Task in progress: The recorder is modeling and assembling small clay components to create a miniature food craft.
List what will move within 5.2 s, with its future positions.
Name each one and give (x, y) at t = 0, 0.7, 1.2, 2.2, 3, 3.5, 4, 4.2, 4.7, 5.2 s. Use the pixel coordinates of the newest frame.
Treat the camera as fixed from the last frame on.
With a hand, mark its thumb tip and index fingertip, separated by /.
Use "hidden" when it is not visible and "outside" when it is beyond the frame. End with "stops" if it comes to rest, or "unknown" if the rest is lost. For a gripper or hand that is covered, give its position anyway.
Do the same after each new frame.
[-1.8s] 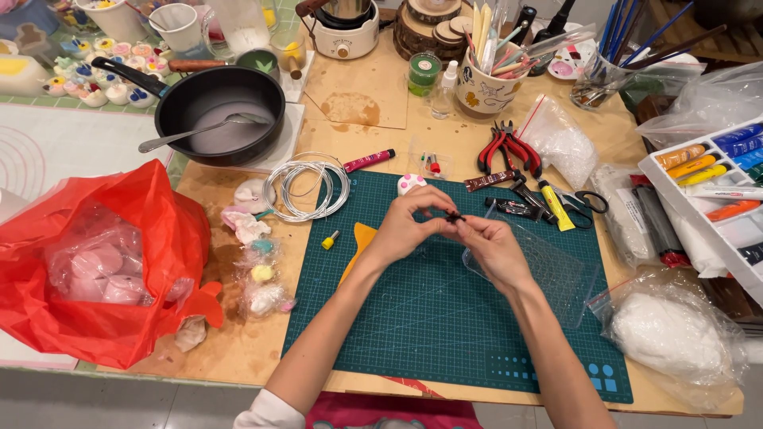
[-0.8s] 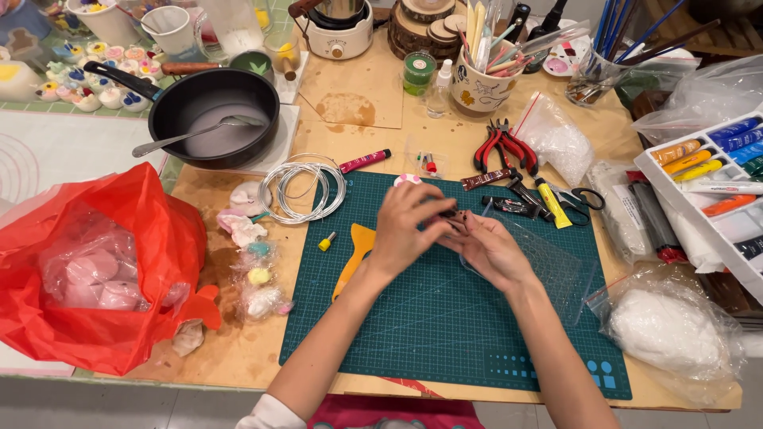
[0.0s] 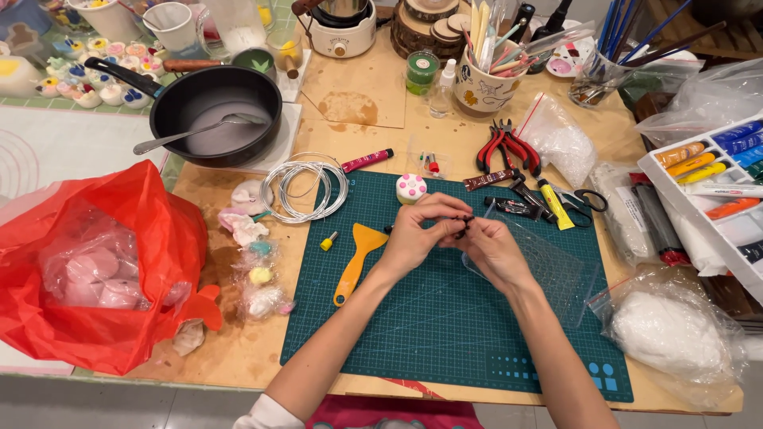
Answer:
small lump of dark brown clay: (464, 225) (459, 221) (455, 217) (456, 227) (447, 218) (449, 223) (459, 221) (460, 222) (458, 219) (450, 210)
left hand: (461, 225)/(468, 217) (463, 232)/(462, 214) (444, 210)/(458, 209) (458, 237)/(447, 204) (445, 222)/(444, 212) (454, 234)/(458, 219) (447, 224)/(452, 217) (461, 242)/(462, 215) (457, 232)/(459, 210) (439, 203)/(452, 208)
right hand: (472, 222)/(452, 228) (475, 217)/(453, 219) (477, 216)/(449, 218) (470, 220)/(446, 230) (470, 220)/(435, 229) (471, 217)/(442, 225) (473, 219)/(448, 223) (472, 218)/(453, 218) (483, 211)/(449, 216) (465, 218)/(444, 215)

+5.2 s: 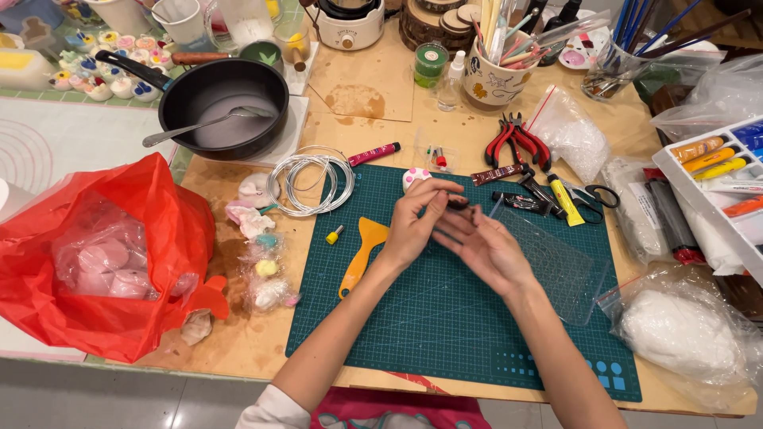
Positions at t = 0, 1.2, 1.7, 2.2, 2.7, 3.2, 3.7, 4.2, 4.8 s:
small lump of dark brown clay: (459, 203) (501, 196) (504, 196) (509, 192) (496, 194) (487, 193) (471, 223) (480, 216) (496, 148)
left hand: (448, 196)/(462, 201) (391, 169)/(398, 166) (358, 148)/(372, 154) (358, 151)/(370, 154) (360, 151)/(372, 156) (369, 155)/(380, 161) (473, 231)/(476, 205) (469, 222)/(469, 213) (362, 117)/(369, 111)
right hand: (474, 212)/(453, 208) (506, 199)/(492, 201) (514, 195)/(503, 200) (514, 195)/(509, 192) (501, 195)/(491, 186) (502, 194)/(485, 195) (481, 220)/(466, 213) (486, 217)/(465, 213) (508, 153)/(488, 154)

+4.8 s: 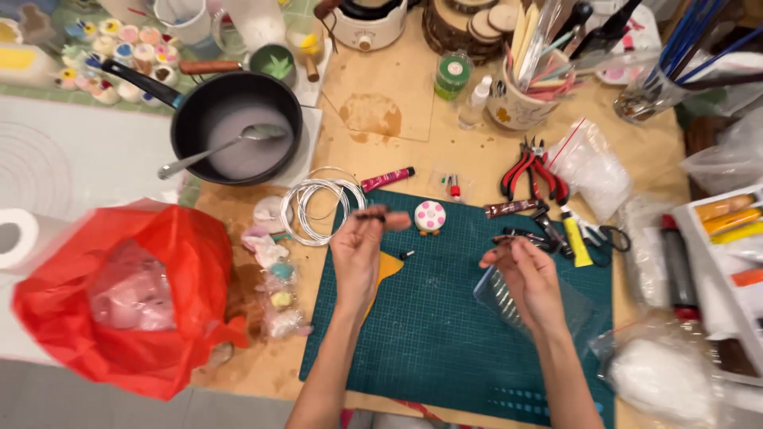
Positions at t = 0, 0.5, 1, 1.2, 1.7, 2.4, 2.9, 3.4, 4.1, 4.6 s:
small lump of dark brown clay: (505, 240) (431, 208) (452, 174) (461, 168) (453, 176) (433, 155) (433, 176) (453, 251) (506, 294) (534, 306)
left hand: (378, 219)/(385, 211) (419, 207)/(436, 211) (426, 185)/(431, 184) (419, 167)/(420, 168) (452, 158)/(448, 141) (418, 134)/(421, 116) (427, 157)/(428, 130) (444, 238)/(445, 235) (509, 296)/(503, 296) (533, 350)/(549, 316)
right hand: (517, 246)/(498, 244) (432, 218)/(428, 197) (451, 181)/(439, 176) (465, 173)/(455, 166) (476, 185)/(453, 205) (454, 171)/(428, 184) (446, 196)/(429, 200) (477, 261)/(447, 271) (521, 296)/(495, 293) (552, 307)/(524, 295)

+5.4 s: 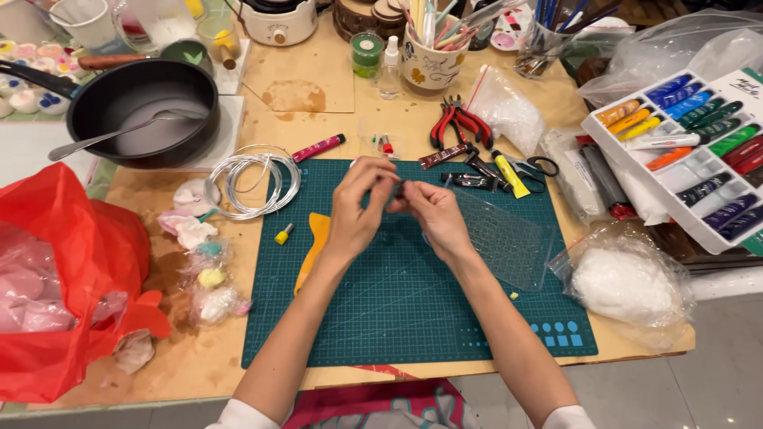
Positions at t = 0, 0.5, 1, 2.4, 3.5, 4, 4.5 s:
small lump of dark brown clay: (398, 188) (396, 185) (387, 191) (396, 192) (399, 192) (418, 196) (413, 192)
left hand: (388, 178)/(394, 175) (399, 193)/(402, 171) (371, 171)/(393, 176) (399, 204)/(388, 180) (399, 198)/(402, 185) (397, 195)/(401, 186) (387, 184)/(389, 178)
right hand: (410, 188)/(396, 191) (416, 186)/(395, 184) (408, 190)/(376, 197) (405, 194)/(388, 188) (416, 188)/(390, 197) (427, 193)/(415, 193) (415, 193)/(409, 190)

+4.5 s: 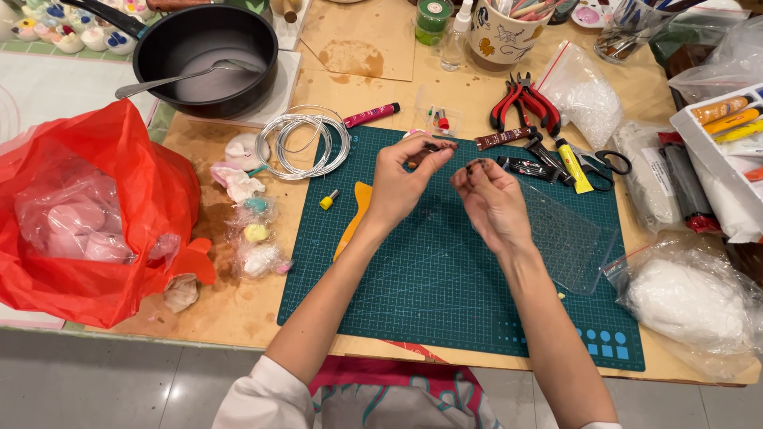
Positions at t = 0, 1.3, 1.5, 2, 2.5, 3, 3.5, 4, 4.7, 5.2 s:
small lump of dark brown clay: (472, 167) (464, 156) (464, 157) (442, 141) (457, 165) (476, 151) (470, 156) (465, 162) (466, 164) (504, 199)
left hand: (447, 154)/(450, 147) (412, 131)/(433, 135) (429, 146)/(443, 132) (427, 138)/(446, 146) (448, 163)/(445, 156) (463, 160)/(471, 145) (457, 159)/(460, 148) (434, 139)/(437, 143) (441, 148)/(439, 134) (425, 135)/(461, 142)
right hand: (475, 168)/(468, 164) (481, 153)/(460, 158) (481, 155)/(460, 160) (458, 166)/(465, 134) (449, 178)/(455, 153) (472, 163)/(477, 148) (461, 168)/(463, 154) (475, 160)/(455, 164) (483, 163)/(458, 162) (510, 196)/(494, 200)

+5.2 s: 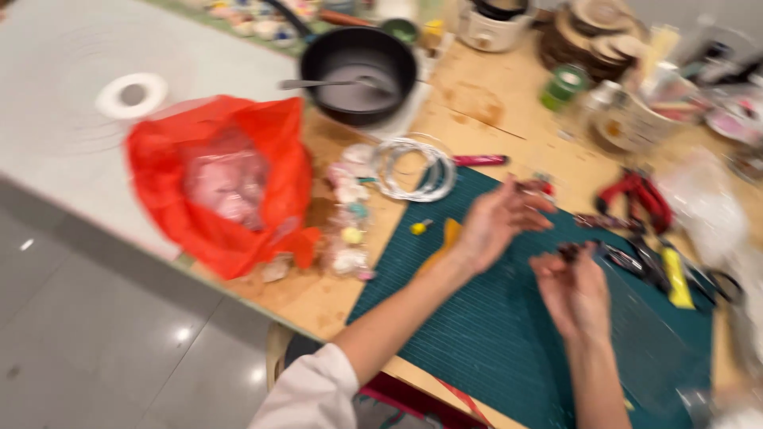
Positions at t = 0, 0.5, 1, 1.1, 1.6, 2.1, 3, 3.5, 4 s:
small lump of dark brown clay: (571, 251) (560, 274) (550, 292) (548, 296) (482, 245) (480, 279) (496, 277) (463, 260) (434, 265)
gray, blue and yellow plastic pouch: hidden hidden hidden hidden (278, 16) (291, 61) (224, 136) (132, 327) (70, 328)
left hand: (507, 175)/(541, 188) (675, 292)/(655, 281) (588, 340)/(580, 320) (517, 317)/(511, 301) (354, 83)/(349, 79) (318, 106)/(309, 95) (169, 121)/(154, 127) (52, 321)/(20, 336) outside
right hand: (579, 250)/(561, 250) (703, 325)/(697, 323) unknown

